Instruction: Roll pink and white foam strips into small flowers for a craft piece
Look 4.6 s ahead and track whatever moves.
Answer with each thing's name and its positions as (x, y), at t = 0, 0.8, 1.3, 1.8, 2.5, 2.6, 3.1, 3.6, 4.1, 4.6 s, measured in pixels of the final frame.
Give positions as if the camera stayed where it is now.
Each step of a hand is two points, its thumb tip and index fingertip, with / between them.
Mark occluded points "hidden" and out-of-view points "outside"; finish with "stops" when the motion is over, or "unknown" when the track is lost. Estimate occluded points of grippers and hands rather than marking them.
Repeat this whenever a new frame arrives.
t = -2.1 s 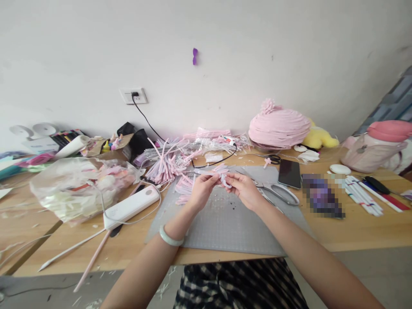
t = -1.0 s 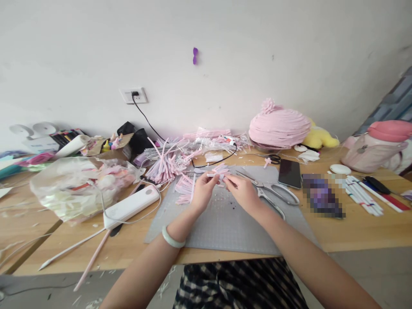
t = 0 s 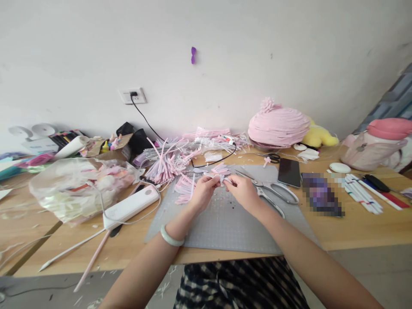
left hand: (221, 177)/(221, 183) (220, 183)/(220, 181) (220, 186)/(221, 186) (221, 187)/(222, 188) (224, 189)/(224, 187) (224, 188)/(224, 188) (217, 185)/(216, 184) (221, 185)/(223, 183) (219, 186)/(219, 186) (224, 183)/(221, 182)
right hand: (225, 182)/(228, 191) (225, 180)/(221, 183) (224, 184)/(220, 183) (225, 185)/(222, 186) (227, 186)/(226, 189) (227, 186)/(226, 188) (235, 176)/(235, 178) (226, 183)/(222, 181) (232, 178)/(229, 181) (234, 178)/(229, 180)

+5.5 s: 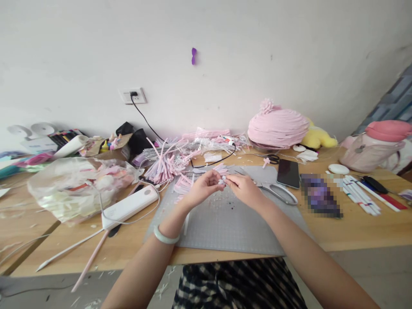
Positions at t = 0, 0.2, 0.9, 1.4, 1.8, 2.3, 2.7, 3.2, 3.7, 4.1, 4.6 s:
left hand: (226, 187)/(220, 181) (226, 188)/(217, 185) (226, 186)/(219, 184) (220, 178)/(221, 182) (221, 183)/(219, 183) (222, 186)/(226, 176) (220, 186)/(223, 184) (223, 177)/(220, 187) (221, 182)/(221, 186) (221, 181)/(217, 187) (220, 179)/(220, 176)

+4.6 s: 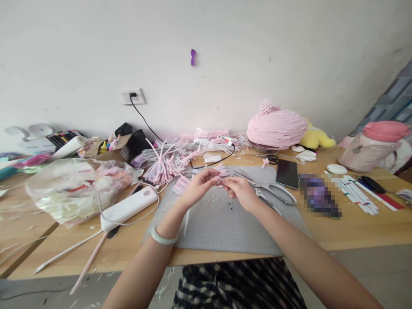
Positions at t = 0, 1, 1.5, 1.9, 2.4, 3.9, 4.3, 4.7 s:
left hand: (220, 180)/(220, 176) (221, 180)/(220, 176) (221, 177)/(220, 188) stops
right hand: (222, 180)/(223, 187) (223, 178)/(222, 188) (224, 179)/(221, 186) (224, 181)/(222, 176) (225, 178)/(221, 179) stops

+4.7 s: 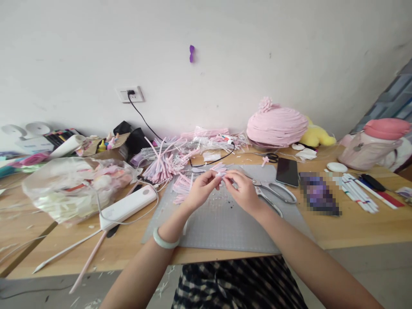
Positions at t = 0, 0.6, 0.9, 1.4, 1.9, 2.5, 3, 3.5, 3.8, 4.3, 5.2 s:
right hand: (226, 180)/(222, 180) (217, 186)/(219, 190) (219, 181)/(220, 184) (225, 178)/(222, 178) (226, 180)/(221, 182) (224, 179)/(222, 179) (226, 182)/(221, 181) (226, 183)/(223, 185) (224, 180)/(224, 189) (219, 182)/(219, 189) (223, 181)/(222, 185)

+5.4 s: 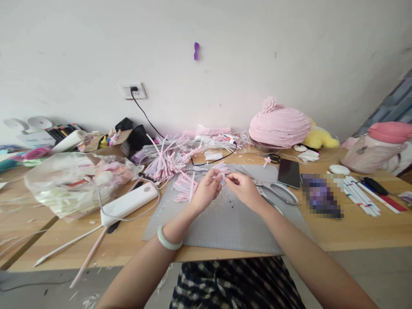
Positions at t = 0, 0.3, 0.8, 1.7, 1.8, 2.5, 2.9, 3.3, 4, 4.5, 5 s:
small pink and white strip flower: (223, 177) (222, 178) (222, 178) (222, 182) (222, 182) (224, 180) (226, 185) stops
left hand: (225, 173)/(220, 179) (223, 173)/(219, 179) (224, 173)/(219, 178) (225, 181)/(219, 186) (224, 181)/(218, 186) (224, 177)/(220, 180) (227, 180)/(223, 185) (225, 182)/(223, 184) (228, 188)/(226, 192) (227, 195)/(216, 192) (228, 189)/(220, 189)
right hand: (225, 180)/(228, 187) (225, 182)/(224, 181) (224, 179)/(226, 186) (230, 184)/(220, 183) (230, 185)/(221, 184) (229, 182)/(225, 184) (231, 186)/(227, 191) (228, 183)/(231, 191) (230, 184)/(233, 192) (230, 187)/(220, 189) (231, 189)/(228, 194)

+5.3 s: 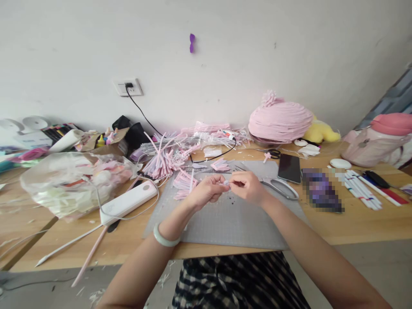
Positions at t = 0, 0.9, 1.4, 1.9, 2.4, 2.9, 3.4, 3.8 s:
small pink and white strip flower: (227, 183) (225, 176) (228, 174) (227, 179) (226, 178) (223, 177) (224, 183) (223, 182)
left hand: (232, 188)/(223, 186) (223, 173)/(221, 178) (230, 178)/(225, 180) (230, 182)/(226, 182) (226, 175)/(223, 176) (224, 178)/(222, 178) (223, 187)/(220, 184) (227, 191)/(220, 182)
right hand: (231, 185)/(236, 193) (228, 175)/(229, 181) (229, 170)/(230, 179) (228, 175)/(231, 183) (226, 173)/(226, 182) (226, 178)/(227, 186) (230, 181)/(233, 190) (229, 180)/(234, 188)

